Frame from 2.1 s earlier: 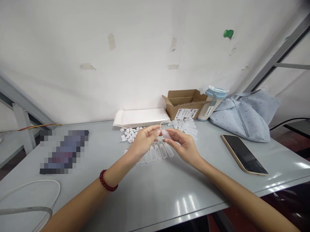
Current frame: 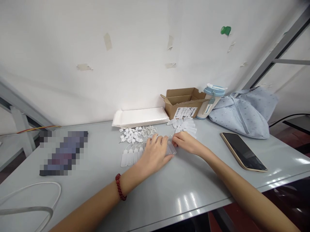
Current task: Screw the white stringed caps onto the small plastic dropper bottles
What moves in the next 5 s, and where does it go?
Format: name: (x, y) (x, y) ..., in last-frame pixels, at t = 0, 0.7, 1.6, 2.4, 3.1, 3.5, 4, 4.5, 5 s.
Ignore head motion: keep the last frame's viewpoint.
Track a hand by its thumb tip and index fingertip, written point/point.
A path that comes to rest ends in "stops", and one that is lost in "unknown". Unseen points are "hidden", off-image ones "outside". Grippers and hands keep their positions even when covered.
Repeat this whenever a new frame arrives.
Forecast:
small translucent dropper bottle: hidden hidden hidden (178, 133) (174, 130) (165, 133) stops
white stringed cap: hidden hidden hidden (152, 129) (155, 130) (158, 132) (159, 132) stops
left hand: (173, 155)/(169, 142) (154, 129)/(150, 124) (148, 135)/(149, 140) (155, 129)/(155, 134) (155, 129)/(154, 131) (156, 129)/(153, 132) (156, 126)/(158, 131) (161, 132)/(161, 129) (162, 132)/(159, 130)
right hand: (174, 139)/(176, 147) (175, 140)/(176, 145) (176, 137)/(175, 142) (179, 130)/(175, 132) (173, 133)/(170, 132) (170, 135)/(169, 137) stops

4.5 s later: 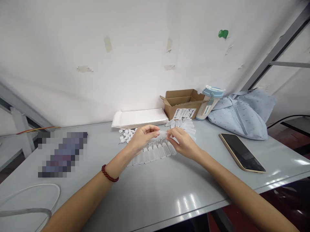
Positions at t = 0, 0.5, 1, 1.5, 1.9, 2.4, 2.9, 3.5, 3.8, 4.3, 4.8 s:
small translucent dropper bottle: (164, 135) (164, 135) (164, 135) (166, 137) (166, 133) (169, 135) (175, 136) (178, 147) stops
white stringed cap: (159, 133) (159, 134) (159, 134) (160, 135) (163, 131) (166, 128) hidden hidden hidden hidden hidden
left hand: (160, 133)/(160, 130) (161, 133)/(158, 131) (161, 131)/(159, 132) (163, 133)/(158, 129) (163, 133)/(161, 133) (171, 141)/(171, 130) (175, 141)/(177, 130) (179, 152)/(177, 144) (178, 152)/(176, 145) (176, 152)/(175, 144) (171, 140)/(168, 134)
right hand: (169, 137)/(167, 139) (169, 138)/(167, 139) (169, 138)/(167, 139) (165, 141)/(162, 135) (167, 137)/(163, 130) (170, 132)/(165, 130) (175, 129)/(170, 134) (177, 136)/(176, 139) stops

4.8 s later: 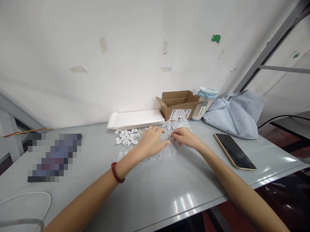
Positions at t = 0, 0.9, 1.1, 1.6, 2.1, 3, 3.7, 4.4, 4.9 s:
small translucent dropper bottle: hidden (183, 141) (182, 141) (170, 135) (164, 135) (165, 131) (166, 130) (168, 137) (173, 140)
white stringed cap: hidden (140, 126) (139, 124) (151, 128) (160, 130) (163, 127) (163, 127) hidden hidden
left hand: (167, 140)/(165, 135) (139, 127)/(141, 130) (139, 123)/(140, 125) (150, 128)/(152, 130) (158, 132)/(162, 134) (162, 133)/(167, 127) (161, 133)/(165, 130) (169, 139)/(171, 130) (173, 143)/(175, 132)
right hand: (174, 136)/(172, 141) (181, 139)/(186, 142) (180, 141)/(186, 144) (168, 136)/(169, 135) (164, 137)/(162, 137) (166, 134)/(163, 125) (167, 132)/(164, 126) (168, 131)/(164, 129) (173, 134)/(173, 138)

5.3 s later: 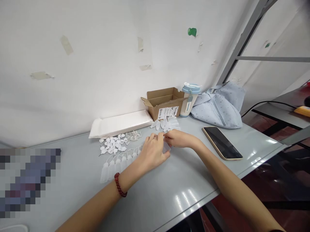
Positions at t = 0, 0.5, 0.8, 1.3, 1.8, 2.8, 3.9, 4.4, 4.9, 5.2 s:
small translucent dropper bottle: hidden hidden hidden (163, 128) (165, 129) (152, 132) (151, 135) (151, 133) (156, 137) (156, 141)
white stringed cap: hidden hidden hidden (133, 135) (131, 134) (145, 133) (148, 131) (149, 131) (136, 154) (127, 169)
left hand: (167, 150)/(166, 139) (167, 151)/(166, 140) (153, 136)/(150, 129) (129, 138)/(132, 137) (128, 135)/(129, 139) (146, 132)/(146, 132) (151, 130)/(153, 136) (152, 132)/(153, 135) (152, 140)/(158, 131) (155, 143)/(156, 135)
right hand: (165, 139)/(169, 147) (167, 140)/(171, 147) (167, 139)/(172, 145) (167, 130)/(167, 133) (170, 129)/(163, 128) (156, 135)/(152, 131) (151, 138)/(148, 131) (150, 138)/(150, 130) (152, 135)/(152, 131) (151, 136)/(150, 133)

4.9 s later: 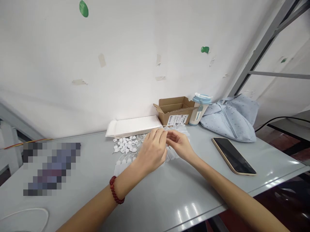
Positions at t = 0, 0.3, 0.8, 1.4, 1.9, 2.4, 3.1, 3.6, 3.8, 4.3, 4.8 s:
small translucent dropper bottle: (167, 141) (166, 145) (115, 219) (107, 203) (110, 201) (104, 206) stops
small translucent dropper bottle: hidden hidden hidden hidden hidden hidden (165, 131) (166, 132) (167, 133) (147, 153) (145, 159)
white stringed cap: (147, 155) (138, 169) (121, 196) (115, 186) (116, 185) (114, 188) stops
white stringed cap: hidden hidden hidden hidden hidden hidden (134, 140) (121, 147) (123, 148) (136, 155) (139, 155)
left hand: (163, 144)/(169, 136) (165, 147)/(166, 139) (115, 220)/(126, 199) (110, 210)/(121, 189) (112, 210)/(121, 190) (124, 154)/(127, 154) (133, 141)/(135, 145) (121, 148)/(123, 149) (124, 149)/(127, 150) (134, 155)/(137, 158) (138, 161)/(143, 155)
right hand: (164, 139)/(163, 135) (162, 140)/(161, 137) (140, 211)/(132, 207) (144, 174)/(143, 180) (159, 144)/(159, 149) (172, 135)/(172, 137) (169, 132)/(164, 128) (169, 132)/(164, 131) (170, 133)/(165, 132) (150, 155)/(149, 150) (147, 165)/(143, 156)

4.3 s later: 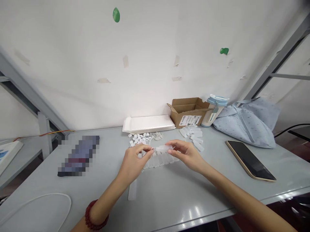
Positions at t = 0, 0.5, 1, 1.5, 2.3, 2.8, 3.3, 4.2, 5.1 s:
small translucent dropper bottle: (164, 150) (163, 155) (164, 157) (161, 157) (160, 167) (139, 193) (139, 191) (141, 189) (141, 187)
white stringed cap: (154, 150) (157, 150) (162, 150) hidden hidden (141, 180) (140, 179) (141, 178) (142, 176)
left hand: (152, 150)/(154, 153) (156, 156)/(160, 151) (157, 162)/(166, 150) (158, 162)/(165, 151) (159, 172)/(165, 157) (134, 202)/(145, 174) (131, 200)/(140, 173) (134, 198)/(141, 176) (140, 195)/(142, 178)
right hand: (168, 151)/(165, 147) (164, 160)/(160, 152) (162, 163)/(158, 152) (162, 159)/(160, 153) (161, 165)/(156, 160) (152, 198)/(147, 189) (151, 200)/(148, 190) (150, 200)/(142, 196) (148, 215)/(141, 194)

